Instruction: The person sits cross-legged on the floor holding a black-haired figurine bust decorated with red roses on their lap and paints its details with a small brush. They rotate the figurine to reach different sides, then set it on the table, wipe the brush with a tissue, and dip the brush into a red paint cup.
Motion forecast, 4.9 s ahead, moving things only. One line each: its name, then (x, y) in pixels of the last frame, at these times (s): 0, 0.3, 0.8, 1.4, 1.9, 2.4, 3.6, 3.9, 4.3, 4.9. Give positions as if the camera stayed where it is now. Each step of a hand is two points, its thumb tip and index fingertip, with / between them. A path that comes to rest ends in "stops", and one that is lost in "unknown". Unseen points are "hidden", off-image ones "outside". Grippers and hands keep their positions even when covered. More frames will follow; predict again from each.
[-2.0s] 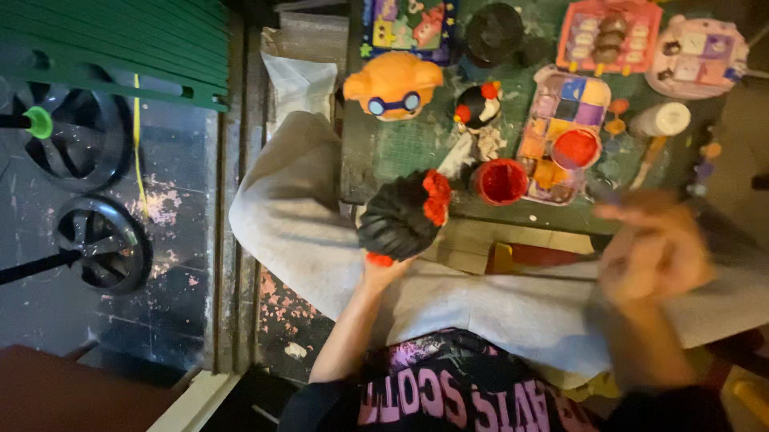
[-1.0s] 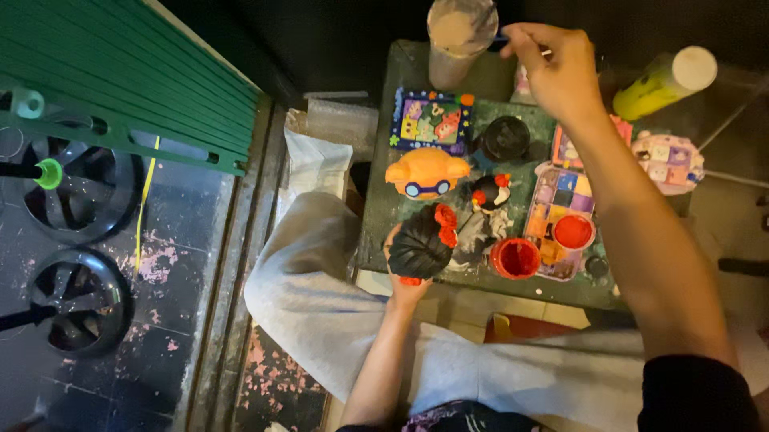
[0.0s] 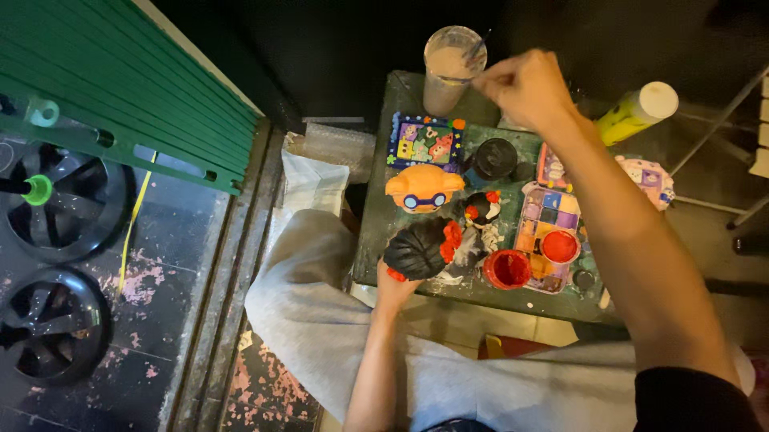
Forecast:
thin blue paintbrush: (464, 80) (487, 66) (482, 74) (480, 71) (483, 69) (494, 56) (507, 58) (500, 53) (489, 65) (526, 43)
left hand: (439, 260)/(422, 232) (440, 267)/(412, 235) (512, 355)/(502, 340) (504, 317)/(499, 321) (508, 305)/(512, 311) (503, 306)/(516, 313) (508, 299)/(521, 308) (510, 292)/(530, 301) (508, 292)/(538, 292) (514, 296)/(532, 303)
right hand: (486, 68)/(487, 65) (491, 72)/(487, 67) (500, 73)/(494, 67) (492, 74)/(488, 66) (499, 67)/(503, 76) (499, 75)/(497, 73) (531, 63)/(528, 58) (520, 66)/(514, 63) (528, 59)/(518, 55) (556, 59)/(549, 58)

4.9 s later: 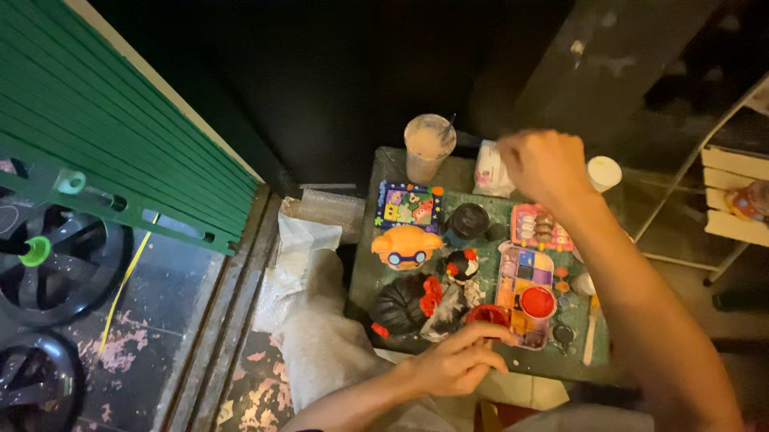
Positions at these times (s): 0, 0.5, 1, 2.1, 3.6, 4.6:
thin blue paintbrush: (481, 138) (475, 158) (599, 323) (627, 431) outside outside
crumpled white tissue: (472, 292) (472, 292) (472, 292) hidden outside outside
left hand: (488, 357)/(502, 363) (493, 396)/(497, 378) (461, 410)/(457, 387) (514, 300)/(515, 292) outside outside
right hand: (505, 150)/(500, 149) (503, 172)/(508, 179) (611, 382)/(603, 372) outside/(631, 425) outside outside

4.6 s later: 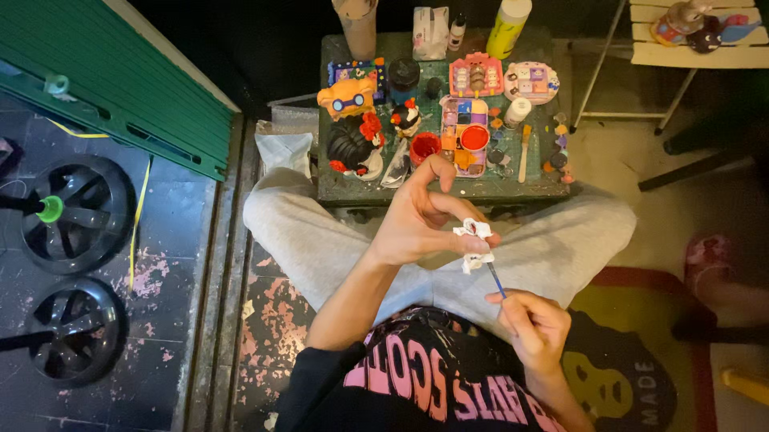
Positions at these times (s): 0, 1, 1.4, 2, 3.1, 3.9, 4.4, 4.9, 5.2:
thin blue paintbrush: (495, 278) (513, 278) (522, 275) (516, 274) (450, 153) outside outside outside outside
crumpled white tissue: (473, 241) (463, 231) (484, 250) (486, 259) (396, 122) (302, 58) (301, 63) (287, 55) (292, 72)
left hand: (476, 245)/(443, 190) (470, 238)/(452, 181) (481, 266)/(488, 209) (489, 271)/(502, 238) (394, 114)/(379, 81) (290, 59)/(283, 47) (289, 57)/(284, 52) (278, 59)/(276, 43) (287, 74)/(283, 60)
right hand: (511, 299)/(498, 297) (540, 316)/(546, 307) (552, 312)/(550, 306) (539, 305)/(538, 299) (468, 158)/(470, 152) outside outside outside outside

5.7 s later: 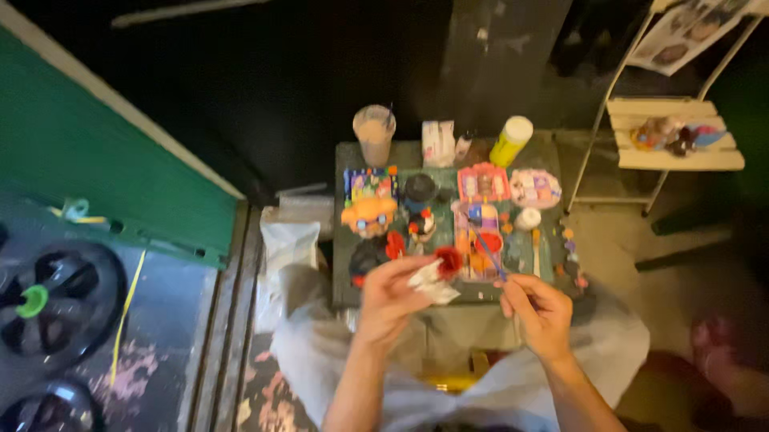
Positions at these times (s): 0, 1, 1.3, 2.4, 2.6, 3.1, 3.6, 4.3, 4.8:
thin blue paintbrush: (491, 258) outside outside outside outside outside outside outside outside
crumpled white tissue: (433, 282) outside outside outside outside outside outside outside outside
left hand: (422, 297)/(420, 259) outside outside outside outside outside outside outside outside
right hand: (510, 286)/(502, 282) outside outside outside outside outside outside outside outside

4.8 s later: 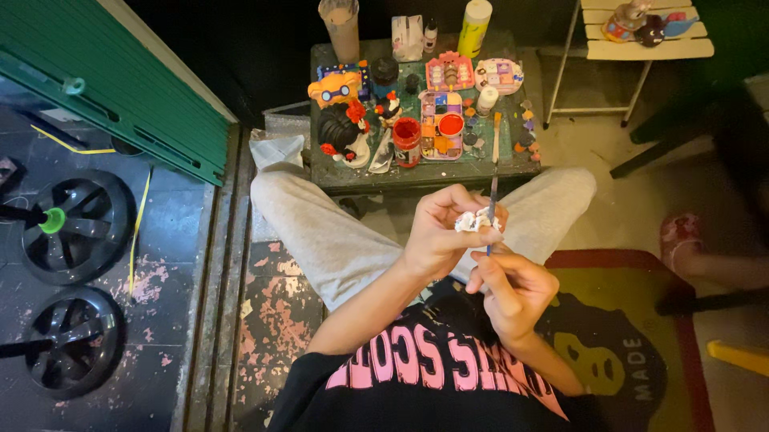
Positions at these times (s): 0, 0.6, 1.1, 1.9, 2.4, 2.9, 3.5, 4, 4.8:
thin blue paintbrush: (491, 216) (482, 230) (483, 240) (487, 249) (489, 240) (485, 242) (489, 238) (482, 229) (476, 239)
crumpled white tissue: (476, 221) (465, 205) (461, 196) (445, 179) (460, 192) (460, 195) (445, 173) (463, 173) (447, 187)
left hand: (491, 233)/(476, 217) (483, 219)/(470, 205) (479, 211)/(463, 203) (463, 190)/(445, 181) (466, 205)/(466, 184) (471, 207)/(464, 186) (452, 180)/(454, 167) (449, 190)/(465, 169) (448, 200)/(443, 168)
right hand: (486, 259)/(478, 260) (482, 265)/(476, 262) (494, 275)/(479, 278) (494, 276)/(498, 270) (497, 274)/(498, 272) (493, 270)/(492, 267) (503, 271)/(497, 271) (497, 264)/(494, 263) (495, 273)/(492, 272)

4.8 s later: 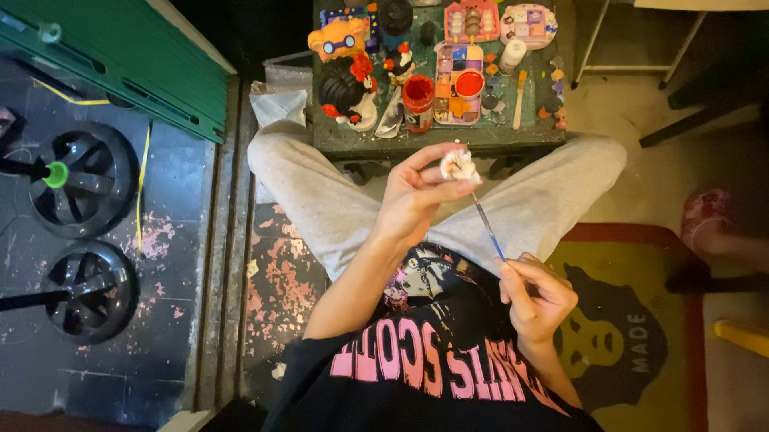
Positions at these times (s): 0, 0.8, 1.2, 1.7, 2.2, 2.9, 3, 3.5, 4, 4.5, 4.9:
thin blue paintbrush: (488, 227) (493, 229) (498, 239) (502, 213) (478, 212) (477, 207) (485, 207) (478, 201) (478, 213) (476, 223) (560, 165)
crumpled white tissue: (459, 167) (468, 193) (465, 198) (424, 155) (436, 175) (431, 180) (413, 168) (424, 171) (430, 192) (426, 197) (431, 152)
left hand: (460, 182)/(456, 144) (458, 223)/(477, 174) (460, 216)/(473, 175) (427, 170)/(428, 139) (429, 194)/(438, 160) (429, 186)/(433, 175) (414, 177)/(418, 167) (416, 185)/(421, 163) (426, 208)/(428, 183) (432, 204)/(427, 190) (434, 156)/(433, 146)
right hand: (506, 265)/(503, 264) (523, 266)/(525, 262) (523, 267)/(528, 263) (527, 248)/(531, 242) (506, 235)/(511, 226) (510, 221)/(514, 210) (519, 218)/(523, 213) (517, 219)/(521, 215) (517, 228)/(520, 222) (504, 240)/(509, 230) (567, 195)/(556, 209)

